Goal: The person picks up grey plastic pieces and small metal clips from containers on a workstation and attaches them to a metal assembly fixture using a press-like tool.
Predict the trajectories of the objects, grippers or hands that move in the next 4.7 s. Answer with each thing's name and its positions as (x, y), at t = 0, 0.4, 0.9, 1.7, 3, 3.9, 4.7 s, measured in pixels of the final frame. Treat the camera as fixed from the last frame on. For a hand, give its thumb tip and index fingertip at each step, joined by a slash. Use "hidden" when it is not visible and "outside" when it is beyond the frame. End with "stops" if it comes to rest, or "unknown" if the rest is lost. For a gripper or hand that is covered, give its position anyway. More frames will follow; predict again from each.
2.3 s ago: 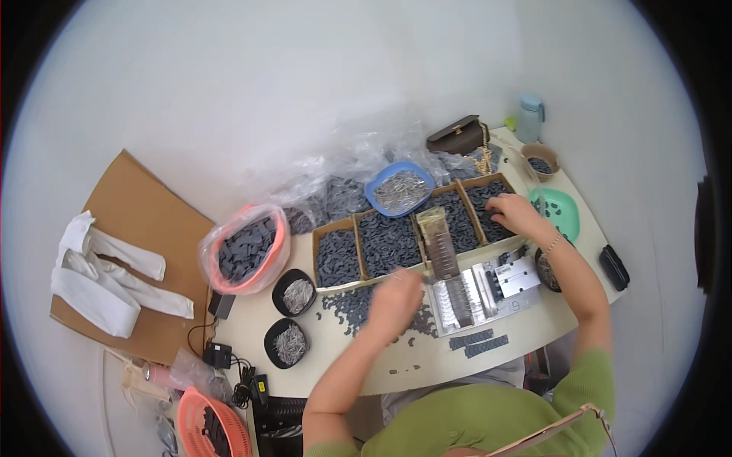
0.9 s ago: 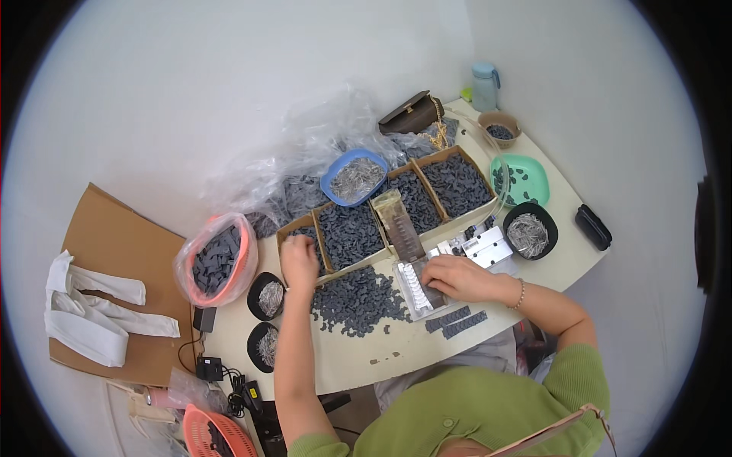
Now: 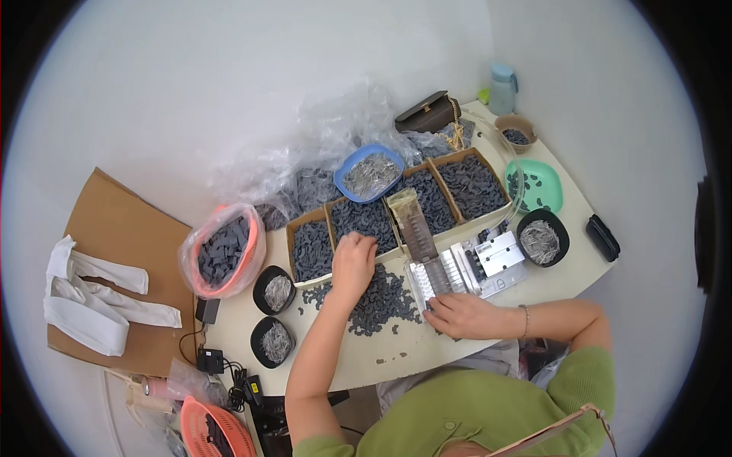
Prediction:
left hand: (374, 251)/(374, 246) (373, 235)/(376, 227) (429, 303)/(426, 298) (391, 297)/(390, 288) (418, 304)/(421, 291) (406, 283)/(404, 277) (416, 294)/(417, 281)
right hand: (446, 320)/(433, 310) (439, 212)/(431, 210) (432, 238)/(429, 233) (439, 303)/(433, 298) (432, 290)/(430, 280) (426, 280)/(427, 273) (538, 191)/(535, 182)

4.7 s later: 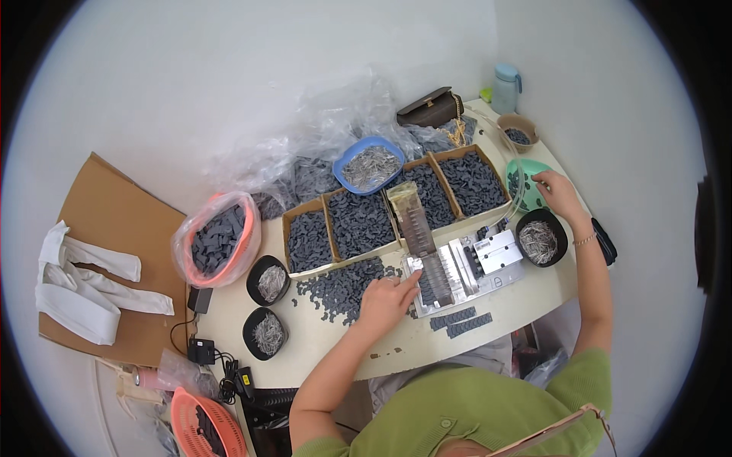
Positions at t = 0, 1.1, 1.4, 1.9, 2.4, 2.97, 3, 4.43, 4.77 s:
left hand: (411, 289)/(412, 276) (400, 273)/(400, 267) (420, 274)/(418, 268) (385, 297)/(380, 283) (264, 327)/(258, 322) (276, 322)/(272, 321) (288, 317)/(284, 316) (362, 295)/(353, 275) (274, 283)/(271, 279)
right hand: (537, 191)/(534, 182) (535, 188)/(534, 184) (530, 174)/(531, 173) (429, 271)/(426, 265) (427, 273)/(425, 267) (535, 245)/(536, 239) (535, 246)/(537, 240) (461, 305)/(446, 293) (424, 221)/(421, 210)

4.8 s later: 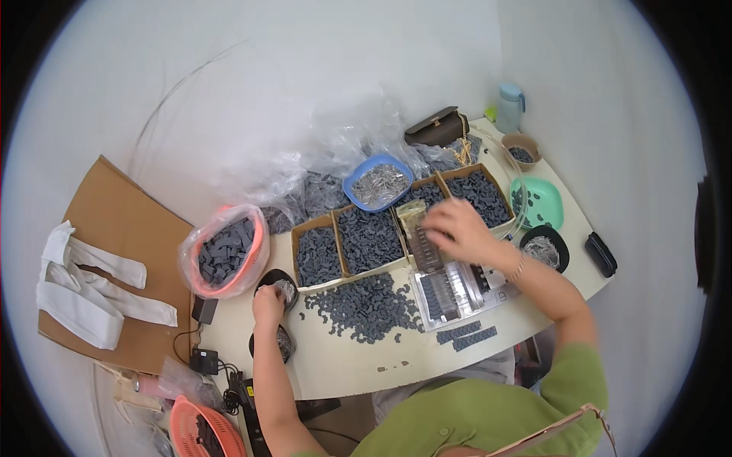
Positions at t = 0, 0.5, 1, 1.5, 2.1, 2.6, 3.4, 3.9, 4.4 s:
left hand: (281, 296)/(279, 292) (272, 294)/(270, 294) (297, 285)/(296, 285) (436, 308)/(437, 302) (428, 315)/(437, 302) (445, 317)/(428, 282) (446, 323)/(435, 289) (450, 332)/(439, 296) (456, 338)/(440, 302)
right hand: (433, 237)/(429, 227) (378, 194)/(373, 196) (383, 194)/(381, 192) (428, 252)/(427, 250) (443, 288)/(438, 281) (450, 300)/(442, 279) (457, 297)/(444, 281) (459, 294)/(446, 288) (446, 292)/(443, 285)

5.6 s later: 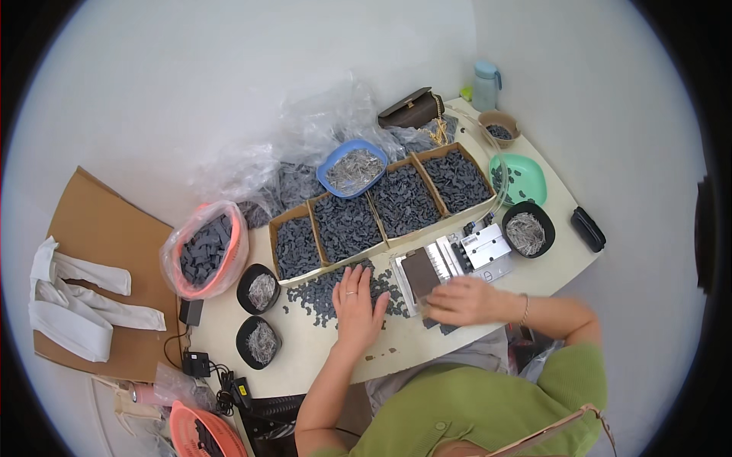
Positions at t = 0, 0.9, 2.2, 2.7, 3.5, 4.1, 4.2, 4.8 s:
brown hinged press plate with taped end: (423, 281) (397, 222) stops
left hand: (386, 296)/(366, 270) (416, 308)/(415, 292) (296, 243)/(299, 242) (306, 251)/(306, 244) (417, 321)/(423, 302) (352, 242)/(356, 238) (350, 236)/(354, 233) (411, 300)/(413, 291)
right hand: (442, 312)/(431, 307) (401, 216)/(394, 190) (446, 248)/(444, 238) (446, 225)/(451, 221) (429, 290)/(425, 285) (430, 250)/(420, 246) (427, 214)/(419, 208) (417, 248)/(415, 242)

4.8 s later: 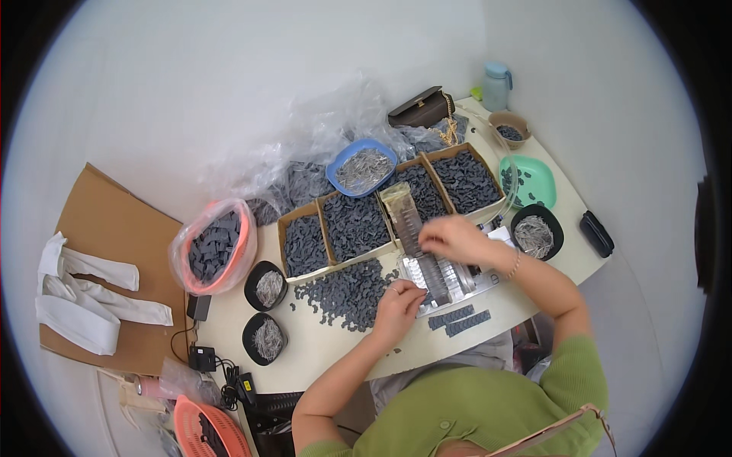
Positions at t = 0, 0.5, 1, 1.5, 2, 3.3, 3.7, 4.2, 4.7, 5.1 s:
left hand: (418, 300)/(421, 291) (409, 313)/(416, 300) (380, 295)/(378, 290) (379, 290)/(385, 285) (419, 292)/(420, 281) (415, 280)/(413, 272) (422, 288)/(418, 274) (377, 273)/(378, 270) (392, 268)/(393, 262) (406, 280)/(414, 266)
right hand: (427, 249)/(424, 242) (425, 291)/(425, 285) (398, 294)/(396, 286) (434, 292)/(427, 282) (433, 269)/(423, 267) (493, 204)/(487, 195) (533, 191)/(532, 189) (460, 245)/(456, 239) (425, 273)/(421, 268) (437, 273)/(425, 265)

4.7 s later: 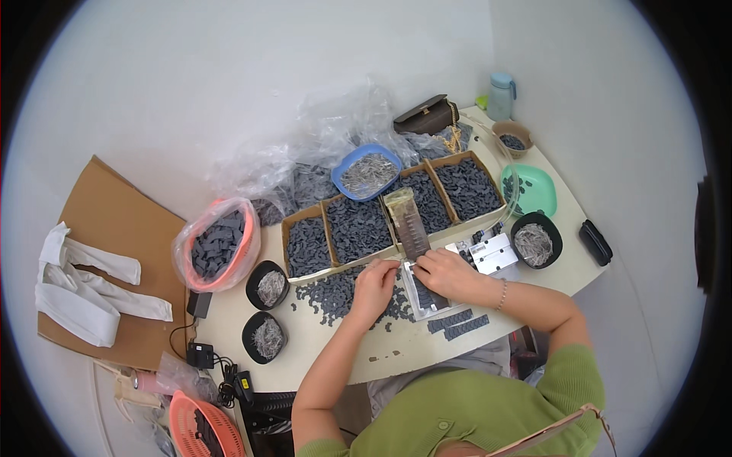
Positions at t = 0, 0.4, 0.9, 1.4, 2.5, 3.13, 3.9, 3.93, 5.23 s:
left hand: (394, 272)/(396, 265) (407, 284)/(415, 270) (335, 292)/(332, 277) (266, 333)/(262, 333) (322, 317)/(321, 314) (400, 296)/(397, 283) (265, 287)/(263, 289) (265, 285)/(263, 287) (428, 301)/(416, 271)
right hand: (426, 277)/(423, 273) (438, 278)/(426, 269) (434, 285)/(422, 267) (531, 246)/(530, 239) (450, 305)/(442, 297) (460, 309)/(446, 297) (378, 186)/(374, 181) (378, 185)/(376, 180) (435, 276)/(431, 269)

